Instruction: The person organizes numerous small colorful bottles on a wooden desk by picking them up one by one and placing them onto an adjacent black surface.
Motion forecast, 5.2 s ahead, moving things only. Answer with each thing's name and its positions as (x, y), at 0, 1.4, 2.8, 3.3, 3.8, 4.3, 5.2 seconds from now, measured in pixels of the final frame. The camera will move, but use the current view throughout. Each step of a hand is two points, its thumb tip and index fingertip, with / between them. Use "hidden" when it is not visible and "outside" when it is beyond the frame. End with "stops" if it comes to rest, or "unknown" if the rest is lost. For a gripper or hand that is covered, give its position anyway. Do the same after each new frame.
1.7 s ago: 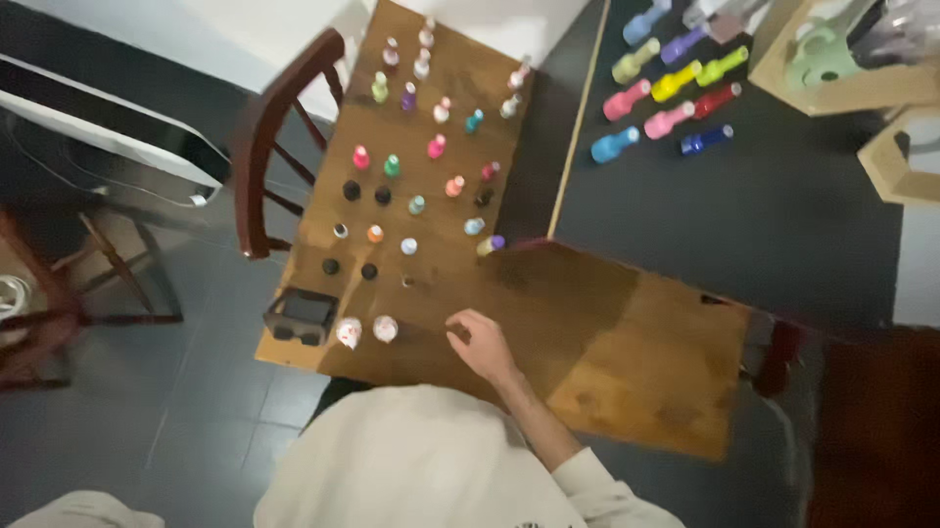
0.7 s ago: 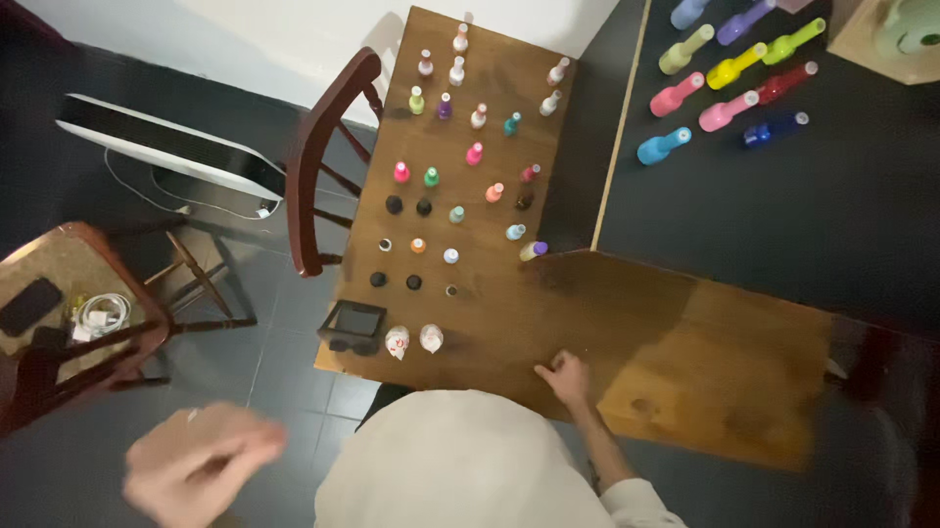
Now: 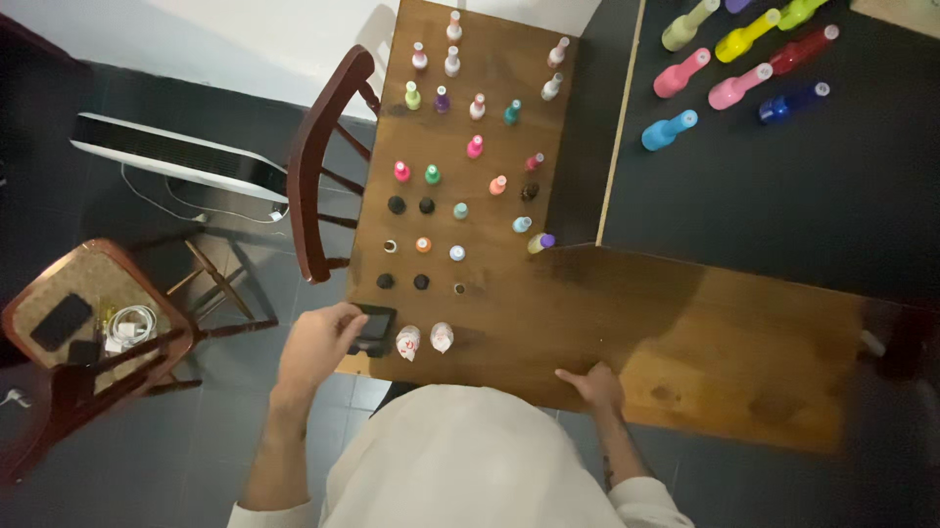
purple nail polish bottle: (441, 100) (441, 100) (441, 100) (441, 96) (436, 99) (440, 176) (575, 350)
left hand: (364, 322)/(361, 322) (416, 114)/(411, 84) (436, 99)/(445, 64) (440, 103)/(442, 69) (432, 106)/(431, 66) (435, 185)/(415, 138) (564, 357)/(573, 304)
right hand: (558, 369)/(596, 374) (554, 372)/(584, 377) (554, 375)/(594, 381) (555, 371)/(585, 376) (554, 371)/(577, 380) (555, 369)/(584, 357) (548, 357)/(555, 329)

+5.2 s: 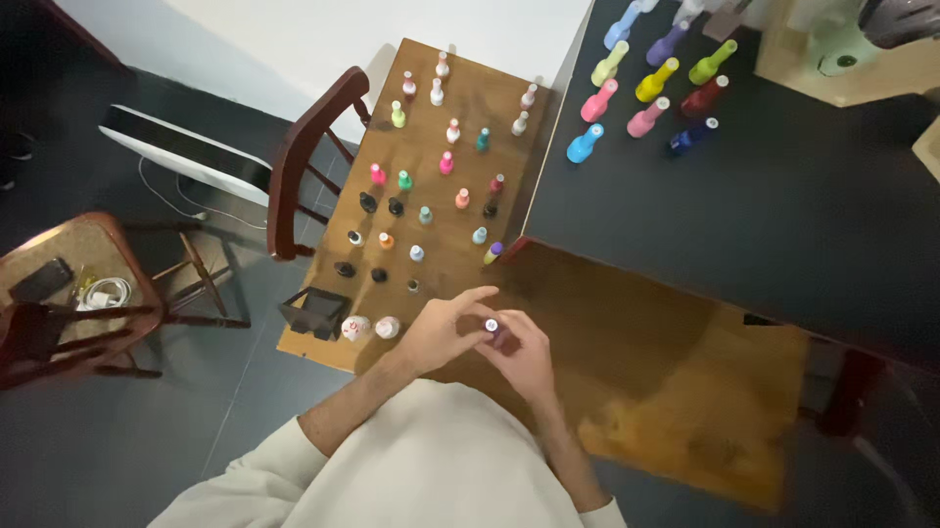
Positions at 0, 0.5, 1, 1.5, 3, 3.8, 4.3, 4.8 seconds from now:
purple nail polish bottle: (495, 331) (508, 335) (608, 227) (624, 157) (639, 158) stops
left hand: (486, 340)/(499, 290) (495, 343)/(508, 293) (450, 323)/(450, 298) (398, 332)/(398, 319) (358, 317)/(356, 305) (384, 326)/(382, 327) (377, 327)/(384, 336) (402, 298)/(410, 305)
right hand: (476, 345)/(486, 318) (489, 337)/(499, 321) (584, 235)/(604, 218) (611, 173)/(625, 151) (609, 214)/(666, 181) (507, 412)/(531, 410) stops

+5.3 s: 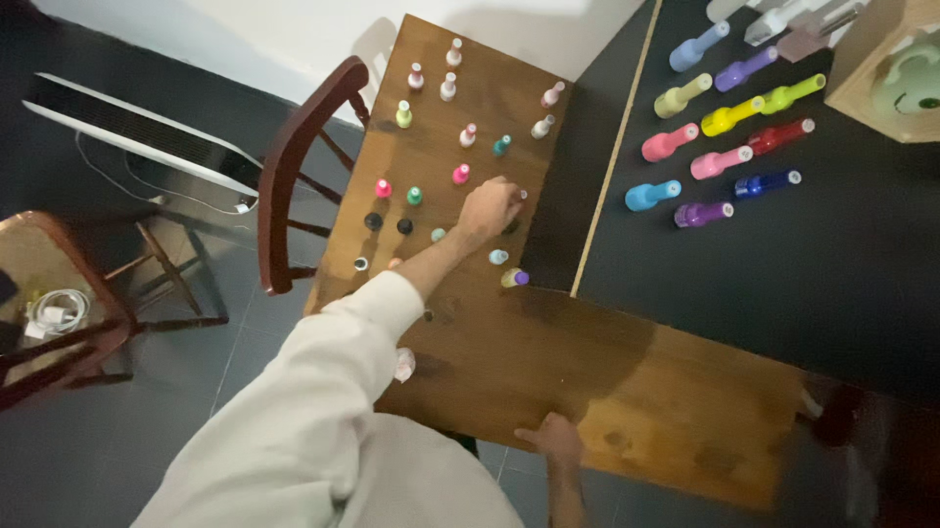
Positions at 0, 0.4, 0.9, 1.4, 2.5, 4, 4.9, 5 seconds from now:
raspberry red nail polish bottle: (520, 197) (520, 197) (520, 197) (520, 197) (509, 194) (496, 274) (510, 392) (524, 404)
left hand: (516, 201)/(509, 205) (518, 196)/(517, 197) (508, 220)/(517, 199) (515, 193)/(510, 190) (506, 192)/(505, 192) (495, 281)/(497, 271) (512, 394)/(514, 381) (523, 403)/(527, 391)
right hand: (515, 432)/(548, 438) (516, 436)/(550, 435) (515, 431)/(544, 438) (515, 432)/(547, 435) (516, 430)/(546, 435) (517, 435)/(550, 437) (514, 402)/(516, 392) (512, 404)/(517, 378)

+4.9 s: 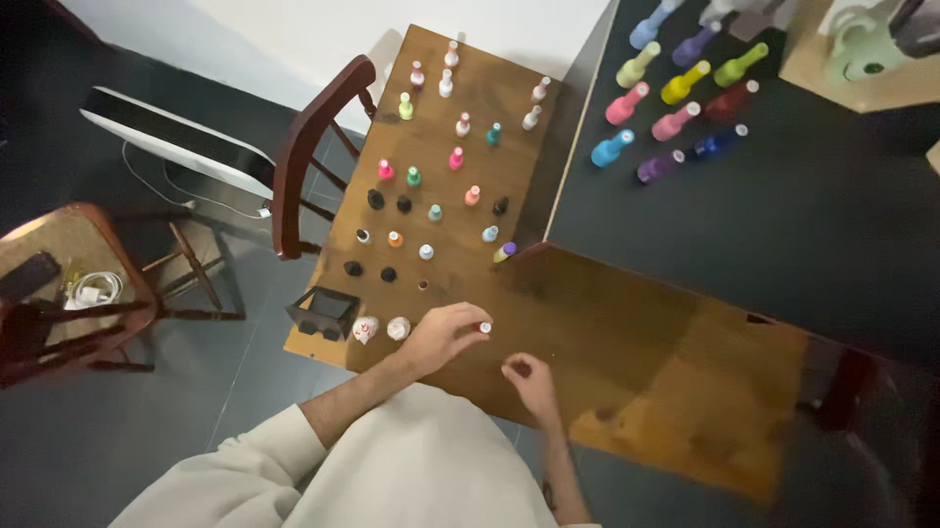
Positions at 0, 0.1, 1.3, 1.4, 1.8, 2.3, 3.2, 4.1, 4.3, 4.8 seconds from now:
raspberry red nail polish bottle: (483, 329) (495, 337) (519, 366) (533, 359) (660, 315) (688, 202) (699, 189) stops
left hand: (488, 338)/(490, 327) (498, 345)/(502, 334) (512, 364)/(513, 352) (508, 358)/(508, 349) (444, 367)/(447, 341) (445, 378)/(445, 344) (439, 373)/(436, 342) (438, 372)/(436, 341) (437, 364)/(444, 344) (445, 370)/(453, 348)
right hand: (501, 372)/(504, 363) (495, 362)/(500, 339) (509, 376)/(515, 354) (522, 371)/(530, 349) (633, 315)/(656, 303) (665, 211)/(689, 199) (671, 198)/(710, 179) (620, 303)/(637, 298) (529, 368)/(540, 363) (511, 390)/(541, 379)

